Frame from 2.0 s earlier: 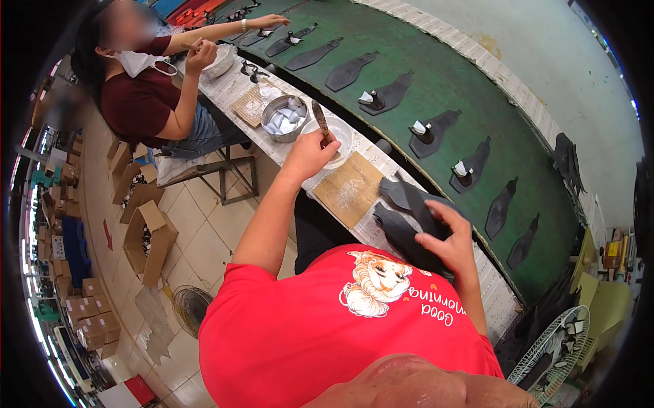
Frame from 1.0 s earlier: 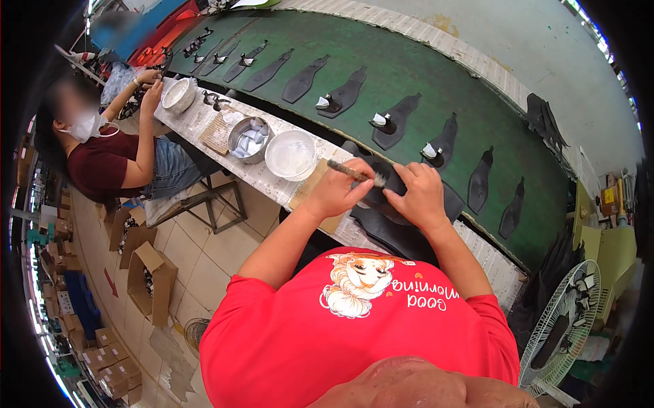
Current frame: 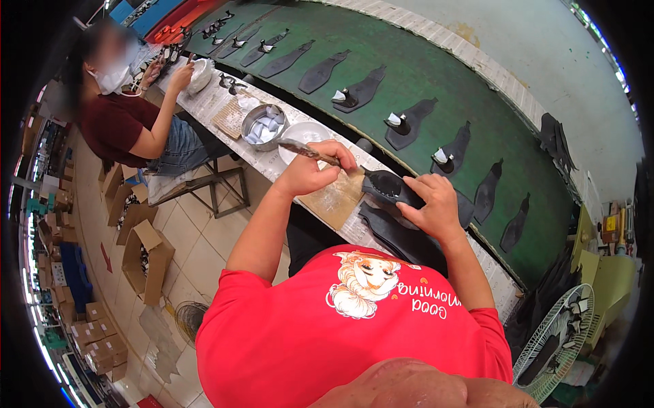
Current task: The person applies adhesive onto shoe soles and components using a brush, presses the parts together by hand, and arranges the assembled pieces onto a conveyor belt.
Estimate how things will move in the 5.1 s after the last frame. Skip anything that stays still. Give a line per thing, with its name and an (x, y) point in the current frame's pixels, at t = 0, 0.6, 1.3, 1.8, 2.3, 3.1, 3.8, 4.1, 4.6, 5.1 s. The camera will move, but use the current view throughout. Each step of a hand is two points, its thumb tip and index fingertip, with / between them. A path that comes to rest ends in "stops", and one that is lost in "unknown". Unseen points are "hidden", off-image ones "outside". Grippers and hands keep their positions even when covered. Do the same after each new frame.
wooden-handled glue brush: (321, 156) (345, 146) (376, 159) (361, 147) (312, 174) (323, 165) (317, 161) (270, 134) (291, 138) (340, 156)
black shoe sole: (414, 197) (412, 202) (406, 212) (418, 201) (489, 168) (529, 240) stops
black shoe sole: (468, 205) (468, 205) (468, 205) (468, 205) (468, 205) (468, 205) (424, 185) (409, 180) (388, 152) (389, 154)
left hand: (337, 172)/(345, 169) (349, 160)/(360, 158) (378, 159)/(385, 160) (386, 153)/(389, 148) (338, 175)/(341, 175) (346, 171)/(349, 169) (337, 154)/(339, 146) (291, 131)/(291, 136) (305, 135)/(305, 142) (356, 169)/(354, 171)
right hand: (403, 206)/(408, 182) (404, 214)/(406, 189) (401, 221)/(402, 195) (406, 210)/(415, 188) (480, 179)/(493, 173) (516, 241)/(531, 255) (401, 214)/(406, 180) (403, 206)/(408, 180) (398, 185)/(405, 155) (387, 172)/(397, 148)

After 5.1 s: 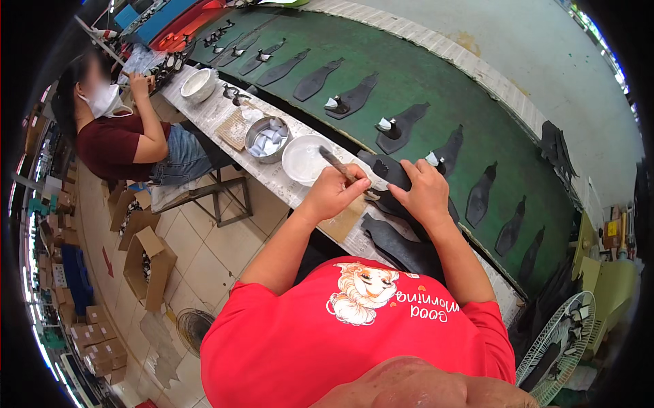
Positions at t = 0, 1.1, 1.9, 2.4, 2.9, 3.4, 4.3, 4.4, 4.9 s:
wooden-handled glue brush: (347, 172) (330, 161) (347, 165) (340, 149) (358, 189) (337, 209) (348, 228) (348, 223) (352, 215)
black shoe sole: (403, 181) (420, 198) (394, 214) (393, 209) (429, 196) (532, 191) hidden hidden hidden
left hand: (363, 185)/(361, 187) (345, 166)/(344, 168) (356, 179)/(362, 180) (363, 166)/(367, 165) (385, 184)/(385, 178) (348, 199)/(354, 187) (355, 222)/(362, 208) (354, 220)/(359, 207) (357, 215)/(363, 199)
right hand: (394, 188)/(404, 164) (405, 200)/(413, 176) (403, 215)/(404, 191) (397, 222)/(400, 196) (405, 202)/(417, 182) (511, 190)/(519, 191) (519, 253)/(531, 255) (530, 239)/(544, 243) (534, 205)/(551, 200)

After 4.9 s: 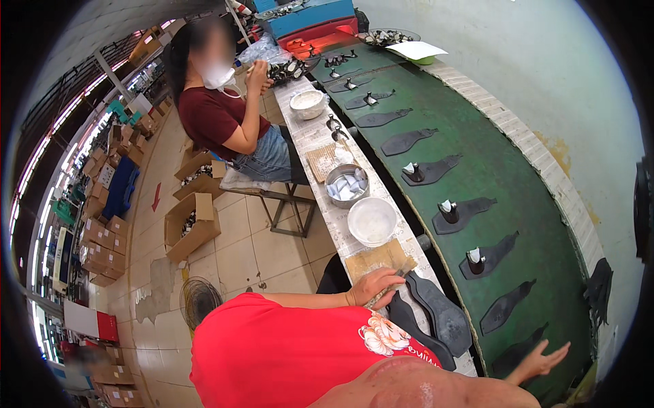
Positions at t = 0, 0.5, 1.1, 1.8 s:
right hand: (551, 343)/(568, 342) (523, 329)/(542, 324) (519, 329)/(534, 322) (519, 328)/(532, 322)

